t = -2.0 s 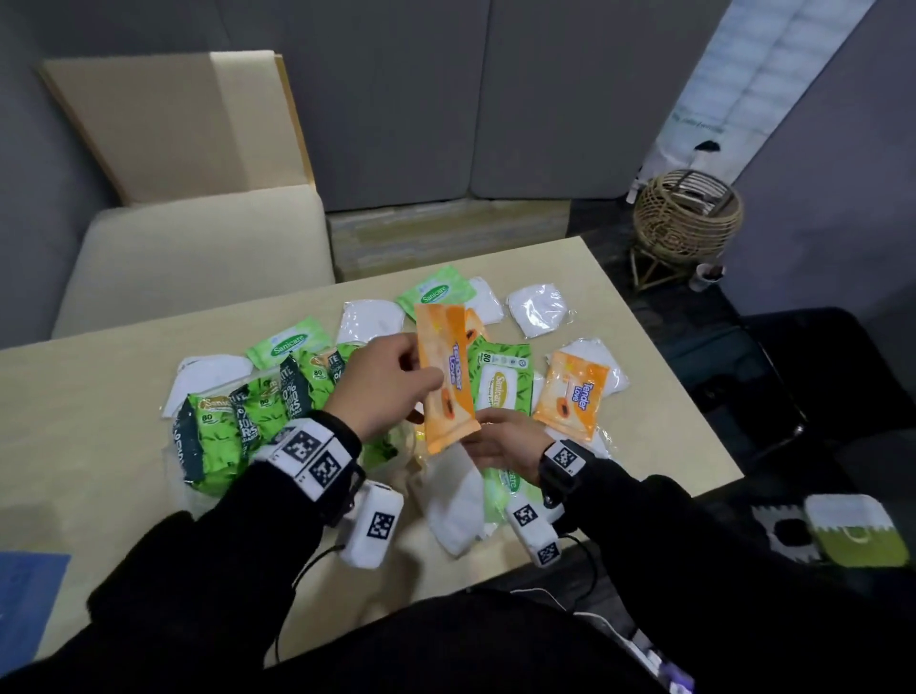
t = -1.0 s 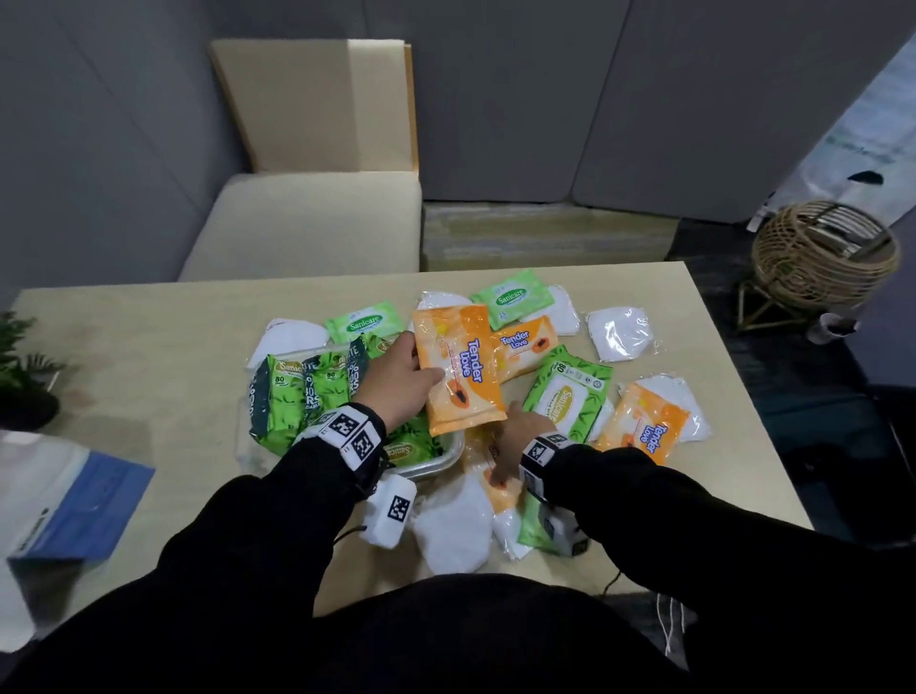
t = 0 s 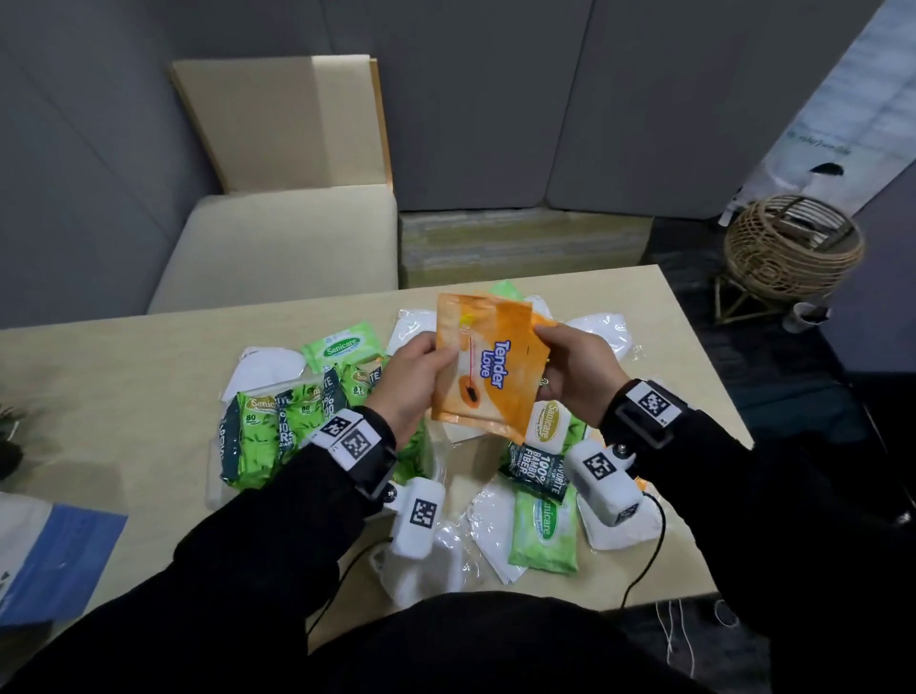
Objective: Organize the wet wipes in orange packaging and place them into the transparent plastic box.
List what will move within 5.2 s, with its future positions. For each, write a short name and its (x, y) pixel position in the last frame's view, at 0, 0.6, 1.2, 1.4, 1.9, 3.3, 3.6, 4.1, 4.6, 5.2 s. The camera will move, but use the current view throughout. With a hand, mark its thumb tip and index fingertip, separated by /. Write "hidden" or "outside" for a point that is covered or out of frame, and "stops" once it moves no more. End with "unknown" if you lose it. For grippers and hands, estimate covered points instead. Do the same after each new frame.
stack of orange wet wipe packs: (484, 363) (521, 332) (459, 374) (449, 376) (552, 333) (669, 456) (704, 446) (664, 410) (579, 402) (581, 393)
orange wet wipe pack: (633, 429) (633, 429) (633, 429) (633, 429) hidden (616, 441) (618, 432) (590, 371) (570, 407) hidden
orange wet wipe pack: hidden (416, 372) (416, 372) (400, 357) (484, 300) (461, 391) stops
left hand: (453, 347)/(462, 351) (455, 294)/(461, 290) (410, 338)/(397, 351) (413, 346)/(405, 366) (460, 300)/(441, 306) (607, 436)/(609, 420) (639, 431)/(632, 425) (576, 364)/(583, 348) (563, 411)/(567, 389) (556, 403)/(564, 374)
right hand: (531, 329)/(512, 338) (511, 345)/(510, 338) (450, 378)/(457, 389) (441, 380)/(455, 390) (544, 339)/(534, 338) (661, 453)/(660, 464) (691, 446)/(680, 442) (640, 415)/(639, 407) (571, 394)/(570, 387) (567, 408)/(569, 388)

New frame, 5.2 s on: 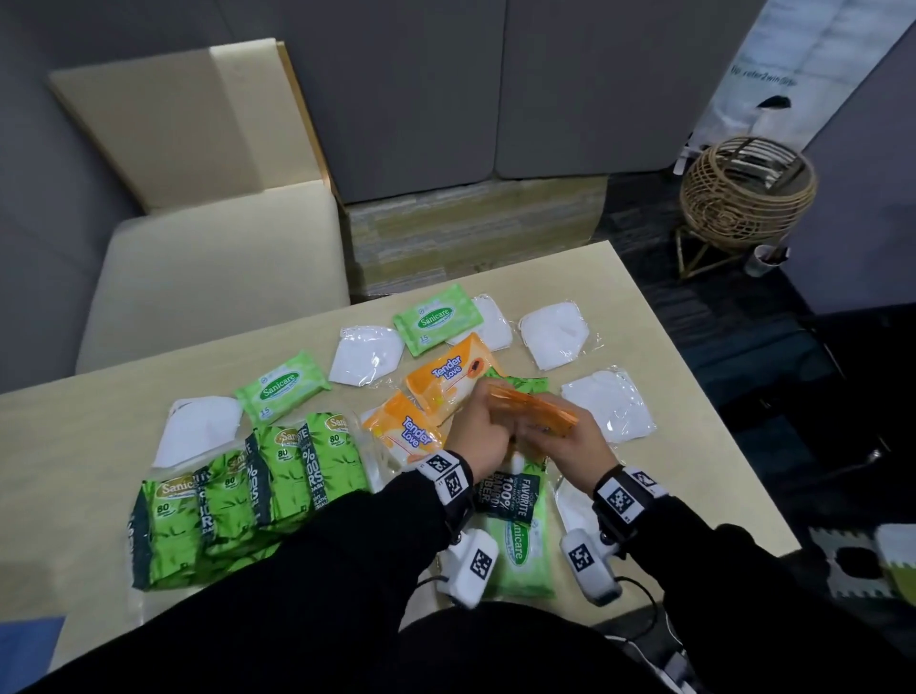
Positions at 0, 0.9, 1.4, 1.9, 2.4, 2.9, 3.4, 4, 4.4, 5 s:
stack of orange wet wipe packs: (532, 411) (512, 421) (512, 422) (515, 426) (511, 417) (512, 423) (516, 423) (515, 438) (498, 448) (518, 423)
orange wet wipe pack: (405, 431) (391, 418) (424, 420) (465, 354) (506, 409) hidden hidden hidden hidden hidden
orange wet wipe pack: (452, 375) (452, 375) (452, 375) (452, 375) (452, 375) (461, 366) (466, 372) (467, 355) (493, 438) hidden
left hand: (508, 425)/(513, 390) (422, 427)/(390, 426) (432, 448)/(394, 432) (449, 369)/(451, 361) (491, 425)/(500, 412) (443, 387)/(439, 372) (470, 385)/(443, 389) (460, 353)/(460, 336) (494, 401)/(480, 403) (513, 474)/(490, 397)
right hand: (520, 430)/(520, 406) (512, 422)/(513, 416) (513, 421)/(515, 417) (511, 419)/(511, 415) (502, 411)/(506, 401) (503, 415)/(508, 408) (509, 414)/(513, 408) (502, 418)/(502, 411) (507, 402)/(489, 417) (507, 441)/(523, 404)

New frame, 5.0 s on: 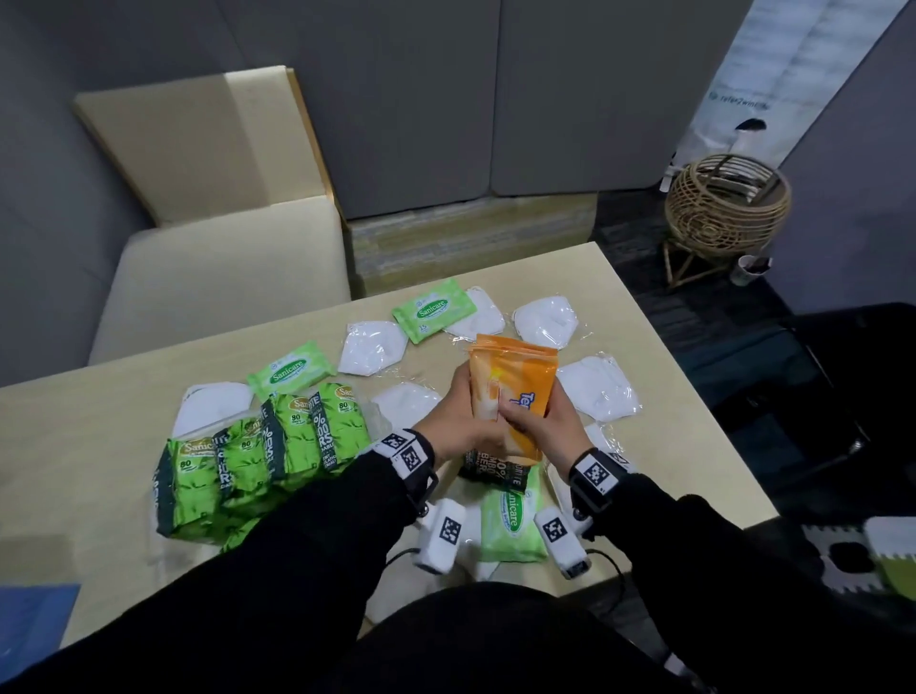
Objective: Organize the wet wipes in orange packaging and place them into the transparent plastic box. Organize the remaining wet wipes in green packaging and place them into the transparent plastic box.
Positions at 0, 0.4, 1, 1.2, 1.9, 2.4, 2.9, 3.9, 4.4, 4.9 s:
stack of orange wet wipe packs: (511, 391) (511, 400) (510, 395) (517, 361) (304, 420) (331, 470) (314, 475) (312, 490) (312, 488) (308, 475)
left hand: (507, 434)/(485, 370) (491, 437)/(480, 374) (492, 431)/(484, 389) (508, 409)/(482, 358) (333, 473)/(289, 427) (350, 521)/(289, 475) (325, 510)/(289, 467) (300, 491)/(282, 454) (292, 474)/(284, 467) (173, 335)/(186, 335)
right hand: (501, 407)/(516, 375) (498, 453)/(509, 403) (498, 437)/(509, 401) (502, 404)/(515, 380) (338, 467)/(327, 407) (347, 506)/(340, 446) (355, 493)/(337, 452) (363, 450)/(362, 432) (346, 461)/(343, 439) (359, 302)/(365, 307)

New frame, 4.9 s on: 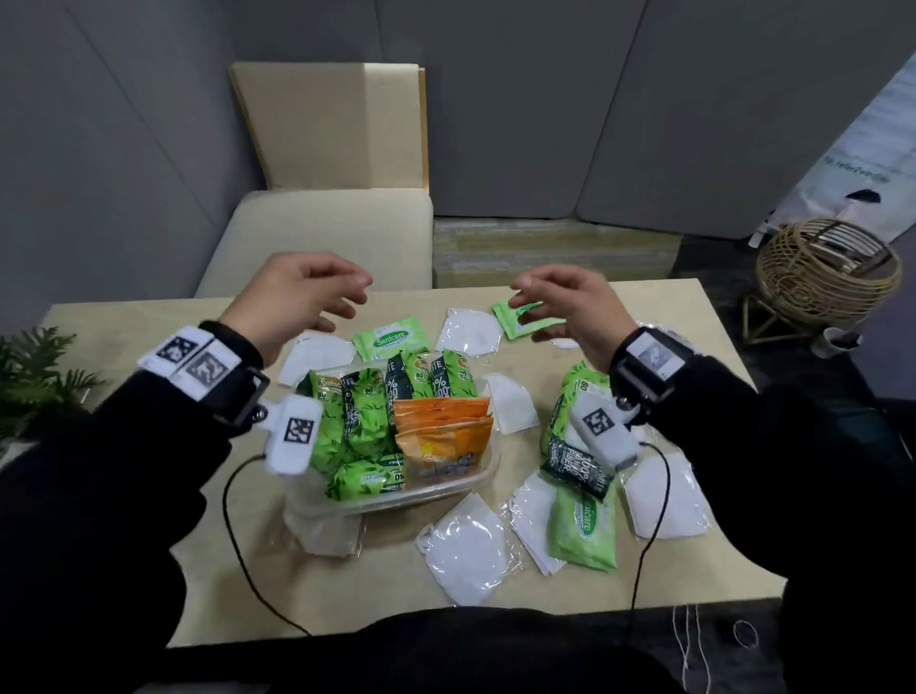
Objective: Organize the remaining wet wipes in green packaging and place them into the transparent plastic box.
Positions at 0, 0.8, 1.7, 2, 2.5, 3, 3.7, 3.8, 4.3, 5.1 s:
small light green wet wipe pack: (391, 339) (397, 335) (427, 294) (532, 272) (659, 417) (656, 517) (630, 534) (630, 534) (634, 528) (641, 519)
small light green wet wipe pack: (521, 318) (530, 310) (544, 327) (608, 320) (671, 433) (678, 526) (658, 490) (665, 486) (648, 546) (682, 563)
small light green wet wipe pack: (582, 525) (582, 525) (582, 525) (582, 525) (582, 525) (583, 531) (584, 460) (612, 448) (640, 519) (709, 516)
left hand: (363, 278)/(368, 280) (402, 313)/(388, 296) (424, 292)/(431, 275) (519, 274)/(532, 263) (661, 402)/(680, 411) (602, 525)/(554, 512) (581, 433)/(596, 416) (599, 420)/(621, 409) (669, 490)/(673, 425) (624, 507)/(595, 519)
right hand: (520, 283)/(517, 290) (532, 301)/(537, 318) (560, 329)/(557, 317) (621, 317)/(612, 309) (686, 437)/(666, 417) (682, 534)/(682, 523) (671, 483)/(673, 504) (672, 484)/(676, 490) (660, 486)/(641, 479) (714, 532)/(714, 521)

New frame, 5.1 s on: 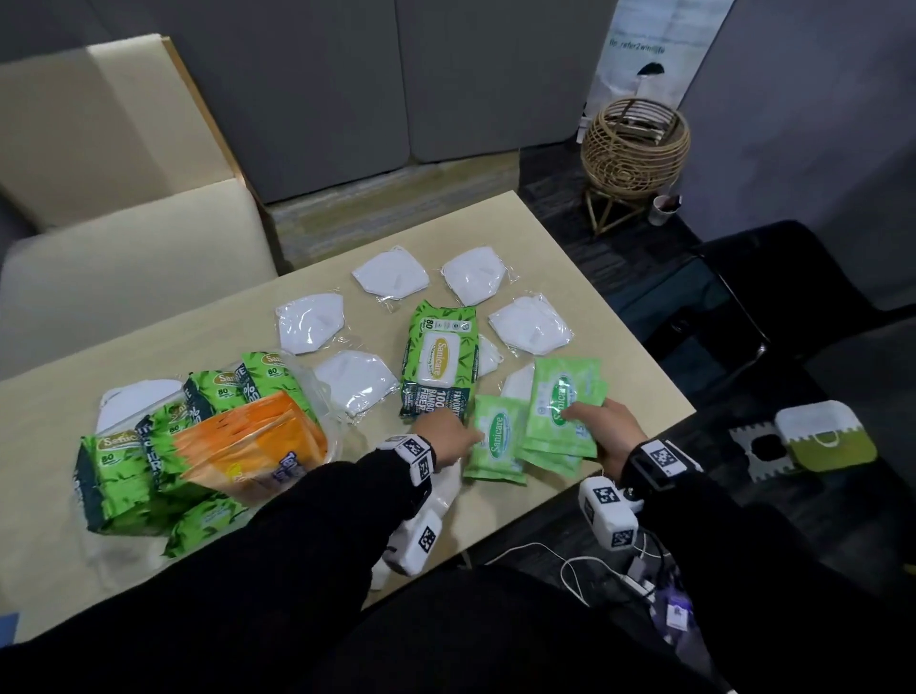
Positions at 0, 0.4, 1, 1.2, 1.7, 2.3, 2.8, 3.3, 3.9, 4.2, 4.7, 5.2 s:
small light green wet wipe pack: (497, 436) (501, 434) (467, 372) (459, 377) (399, 331) (54, 428) (136, 500) (146, 507) (164, 504) (148, 502) stops
small light green wet wipe pack: (552, 455) (536, 442) (510, 422) hidden hidden hidden hidden hidden hidden hidden hidden hidden
small light green wet wipe pack: (564, 405) (550, 436) (511, 375) (494, 360) hidden hidden hidden hidden hidden hidden hidden hidden
large green Sanicare wipe pack with white lid: (439, 361) (439, 361) (439, 361) (439, 361) (439, 361) (439, 361) (439, 361) (439, 361) (439, 361) (439, 361) (439, 361) (383, 316)
left hand: (484, 431)/(465, 452) (521, 443)/(494, 438) (465, 369)/(464, 367) (461, 380)/(462, 350) (407, 374)/(391, 316) (106, 466)/(41, 389) (177, 538)/(128, 462) (154, 511)/(137, 459) (177, 504)/(164, 449) (181, 450)/(171, 401) (433, 361)/(413, 335) (437, 378)/(415, 379)
right hand: (562, 420)/(563, 409) (547, 457)/(544, 439) (507, 404)/(499, 366) (465, 359)/(471, 344) (402, 351)/(402, 290) (79, 443)/(103, 354) (167, 502)/(164, 440) (168, 501)/(171, 452) (227, 460)/(246, 434) (275, 362)/(279, 361) (472, 352)/(481, 356) (445, 357)/(460, 374)

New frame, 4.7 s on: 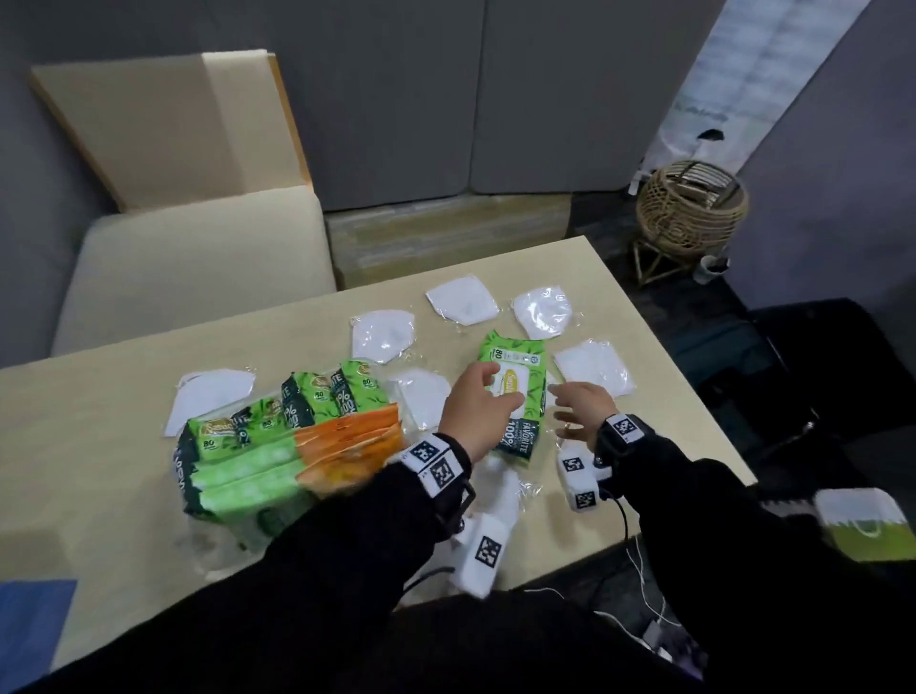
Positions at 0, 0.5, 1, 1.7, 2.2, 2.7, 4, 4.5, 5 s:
stack of orange wet wipe packs: (349, 448) (349, 448) (349, 448) (349, 448) (349, 448) (349, 448) (84, 315) (3, 340) (11, 334)
small light green wet wipe pack: (255, 491) (255, 491) (255, 491) (255, 491) (255, 491) (255, 491) (11, 416) outside outside
large green Sanicare wipe pack with white lid: (512, 392) (510, 387) (537, 362) (286, 305) (271, 402) (267, 414) outside outside outside
transparent plastic box: (291, 465) (291, 465) (291, 465) (291, 465) (291, 465) (291, 465) outside outside outside
left hand: (521, 395)/(500, 366) (508, 410)/(482, 407) (516, 347)/(453, 299) (225, 303)/(212, 288) (230, 417)/(199, 398) (209, 447)/(177, 410) outside outside outside
right hand: (544, 389)/(550, 394) (515, 390)/(526, 408) (536, 369)/(536, 338) (369, 300)/(358, 278) (344, 381)/(345, 354) (347, 401)/(345, 352) (98, 273)/(116, 284) outside (61, 276)/(57, 305)

